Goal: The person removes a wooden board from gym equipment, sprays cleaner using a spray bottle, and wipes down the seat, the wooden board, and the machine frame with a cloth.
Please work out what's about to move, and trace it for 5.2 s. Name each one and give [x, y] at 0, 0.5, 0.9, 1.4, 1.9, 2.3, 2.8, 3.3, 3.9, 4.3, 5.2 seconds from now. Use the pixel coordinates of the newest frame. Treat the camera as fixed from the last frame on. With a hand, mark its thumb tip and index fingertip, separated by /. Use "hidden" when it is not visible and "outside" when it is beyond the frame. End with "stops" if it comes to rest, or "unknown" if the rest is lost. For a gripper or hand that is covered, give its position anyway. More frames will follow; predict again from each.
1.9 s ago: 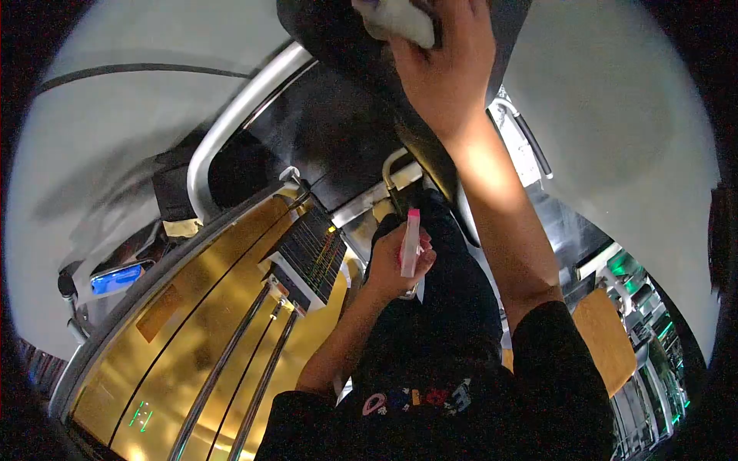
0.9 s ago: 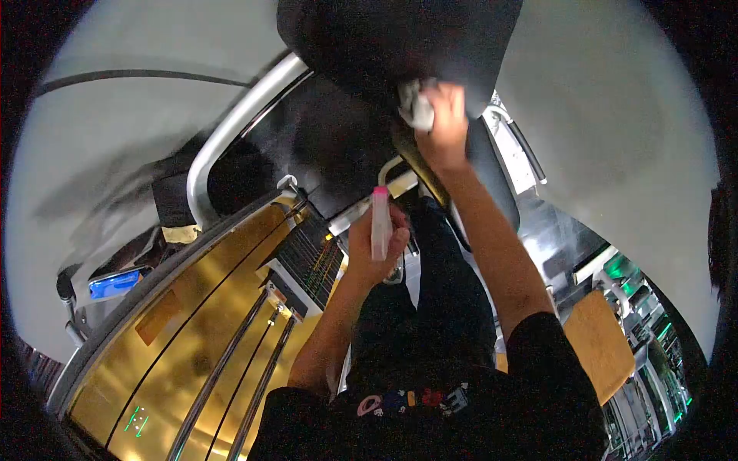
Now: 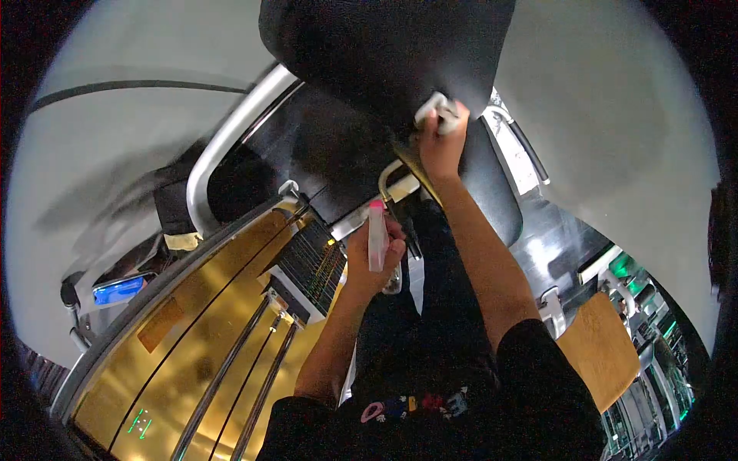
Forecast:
clear spray bottle with pink nozzle: [379, 248] [392, 234] [428, 217] [436, 214] [404, 232] [413, 229] [422, 224] [434, 196] [438, 221] [425, 226] [419, 230]
off-white cleaning cloth: [438, 113] [465, 147] [480, 168] [460, 138] [430, 92] [459, 135] [501, 74] [494, 170] [467, 200] [451, 240] [427, 164]
left hand: [402, 238]/[394, 233] [417, 228]/[407, 222] [453, 214]/[436, 216] [457, 212]/[445, 205] [412, 213]/[407, 208] [428, 218]/[415, 209] [437, 213]/[426, 204] [445, 188]/[435, 179] [458, 218]/[445, 223] [446, 220]/[431, 224] [435, 223]/[425, 225]
right hand: [436, 109]/[448, 98] outside [480, 162]/[494, 152] [463, 131]/[471, 127] [432, 112]/[450, 83] [460, 126]/[468, 127] [498, 90]/[508, 68] [494, 177]/[498, 167] [471, 204]/[473, 195] [455, 245]/[457, 234] [435, 182]/[423, 169]

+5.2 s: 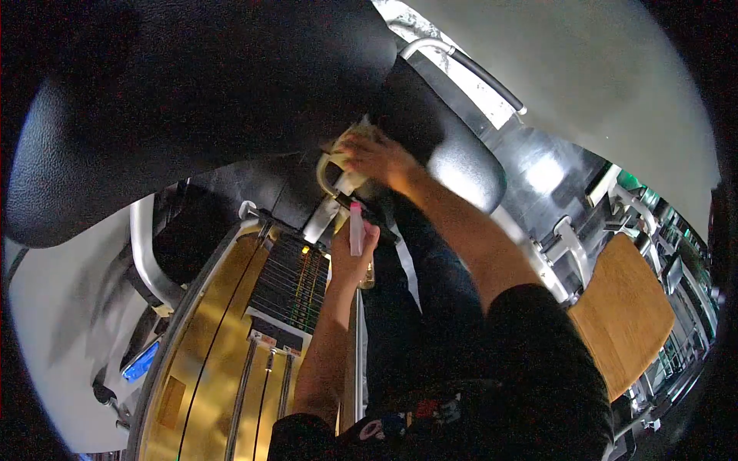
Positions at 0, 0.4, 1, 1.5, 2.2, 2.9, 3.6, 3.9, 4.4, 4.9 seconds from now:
clear spray bottle with pink nozzle: [359, 242] [356, 244] [361, 252] [398, 236] [428, 241] [432, 255] [424, 275] [418, 286] [406, 287] [392, 290]
off-white cleaning cloth: [353, 146] [405, 103] [392, 94] [465, 182] [503, 211] [514, 190] [494, 204] [458, 122] [429, 210] [424, 116]
left hand: [375, 227]/[366, 231] [373, 232]/[366, 234] [380, 240]/[372, 241] [419, 238]/[403, 232] [450, 246]/[431, 243] [451, 264]/[435, 255] [441, 285]/[428, 271] [435, 293]/[422, 278] [425, 296]/[415, 282] [410, 299]/[402, 284]
right hand: [370, 165]/[350, 155] [381, 117]/[374, 94] [396, 108]/[371, 102] [477, 201]/[460, 186] [503, 222]/[507, 204] [506, 198]/[516, 182] [496, 218]/[494, 192] [459, 132]/[465, 108] [425, 224]/[415, 213] [415, 132]/[416, 103]

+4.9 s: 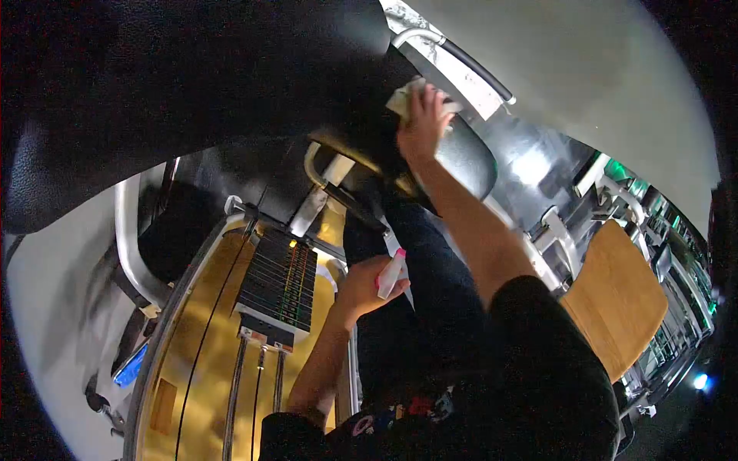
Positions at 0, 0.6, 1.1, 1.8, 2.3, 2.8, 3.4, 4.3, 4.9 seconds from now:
clear spray bottle with pink nozzle: [389, 277] [376, 285] [391, 269] [426, 255] [378, 280] [271, 291] [212, 291] [161, 245] [143, 153]
off-white cleaning cloth: [417, 101] [369, 176] [529, 165] [504, 219] [483, 199] [400, 188] [370, 234] [249, 172] [190, 115]
left hand: [407, 285]/[398, 270] [394, 292]/[385, 277] [405, 278]/[399, 268] [447, 264]/[437, 253] [403, 272]/[395, 263] [243, 284]/[246, 253] [187, 276]/[198, 263] [158, 229]/[165, 228] [142, 149]/[146, 145]
right hand: [408, 117]/[410, 88] [371, 193]/[359, 183] [524, 169]/[530, 163] [508, 224]/[507, 216] [495, 200]/[486, 194] [404, 203]/[408, 188] [371, 235]/[385, 216] [253, 190]/[270, 173] [179, 133]/[191, 118]

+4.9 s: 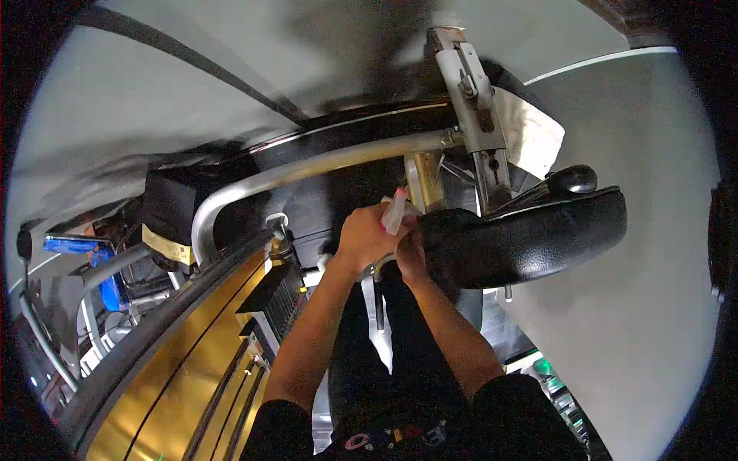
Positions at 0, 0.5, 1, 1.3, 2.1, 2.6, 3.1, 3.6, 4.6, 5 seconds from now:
clear spray bottle with pink nozzle: [391, 219] [321, 247] [294, 240] [268, 211] [273, 212] [272, 212] [272, 211] [268, 212] [269, 211] [291, 241]
off-white cleaning cloth: [409, 214] [423, 196] [435, 195] [380, 141] [392, 137] [369, 181] [324, 181] [380, 183] [322, 152] [314, 149]
left hand: [401, 225]/[391, 213] [346, 241]/[328, 247] [300, 215]/[306, 214] [267, 184]/[267, 176] [282, 192]/[282, 189] [279, 194]/[277, 177] [282, 196]/[273, 173] [282, 195]/[280, 180] [281, 198]/[274, 188] [298, 220]/[298, 221]
right hand: [401, 222]/[399, 208] [410, 226]/[422, 212] [437, 193]/[437, 190] [380, 157]/[392, 136] [393, 153]/[394, 135] [376, 191]/[363, 173] [316, 178]/[331, 170] [393, 172]/[408, 175] [305, 159]/[315, 154] [303, 156]/[313, 149]

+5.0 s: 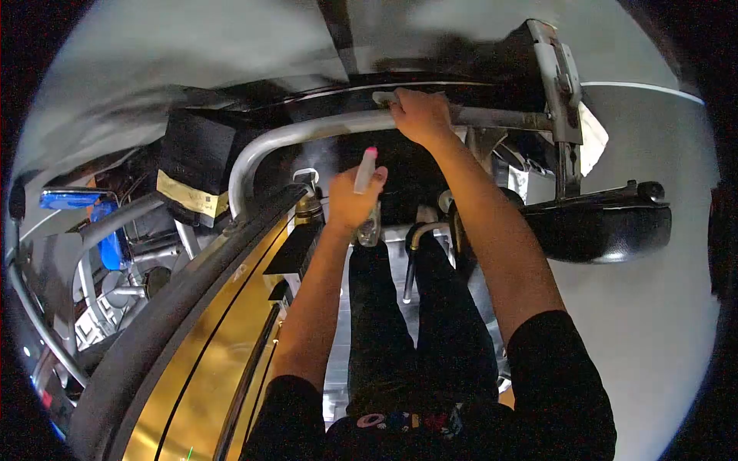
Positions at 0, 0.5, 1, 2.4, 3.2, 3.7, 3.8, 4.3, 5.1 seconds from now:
clear spray bottle with pink nozzle: [367, 196] [358, 218] [356, 262] [294, 274] [303, 298] [308, 300] [304, 297] [281, 312] [329, 296]
off-white cleaning cloth: [404, 100] [443, 92] [324, 116] [272, 131] [228, 184] [357, 119] [406, 130] [262, 173] [388, 141]
left hand: [381, 173]/[375, 175] [363, 186]/[367, 191] [364, 249]/[363, 251] [259, 260]/[278, 252] [274, 289]/[289, 274] [285, 286]/[303, 279] [277, 287]/[303, 275] [267, 310]/[283, 295] [333, 291]/[340, 280]
right hand: [392, 105]/[401, 100] [438, 99]/[445, 91] [330, 129]/[315, 112] [265, 143]/[257, 124] [239, 193]/[226, 198] [363, 120]/[373, 102] [415, 133]/[427, 122] [272, 169]/[273, 164] [407, 134]/[400, 134]

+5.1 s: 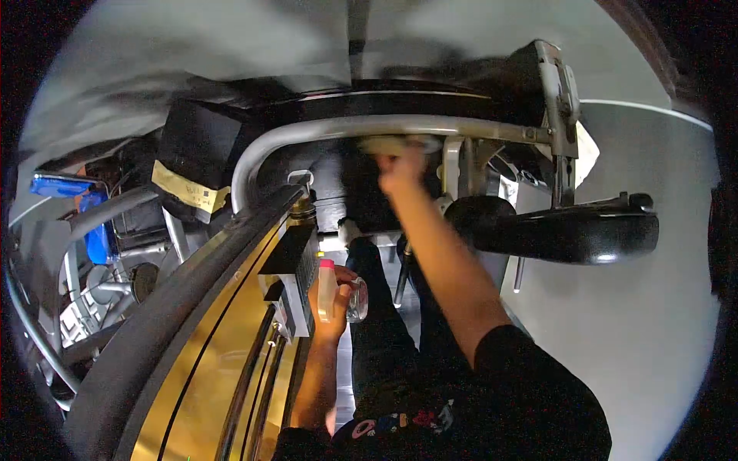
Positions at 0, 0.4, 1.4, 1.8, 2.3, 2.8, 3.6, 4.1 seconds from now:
clear spray bottle with pink nozzle: [340, 295] [363, 310] [413, 403] [456, 418] [470, 451] [483, 449] [490, 447] [480, 446]
off-white cleaning cloth: [395, 146] [386, 191] [451, 377] [472, 419] [466, 448] [475, 460] outside [471, 454]
left hand: [347, 290]/[350, 279] [373, 302]/[371, 295] [433, 398]/[426, 389] [476, 415]/[468, 402] [475, 451]/[472, 448] [485, 450]/[482, 447] [488, 451]/[485, 448] [475, 450]/[475, 446]
right hand: [414, 141]/[406, 140] [401, 180]/[391, 175] [461, 383]/[460, 367] [475, 425]/[474, 412] [472, 450]/[472, 443] outside/[480, 457] outside [469, 458]/[473, 453]

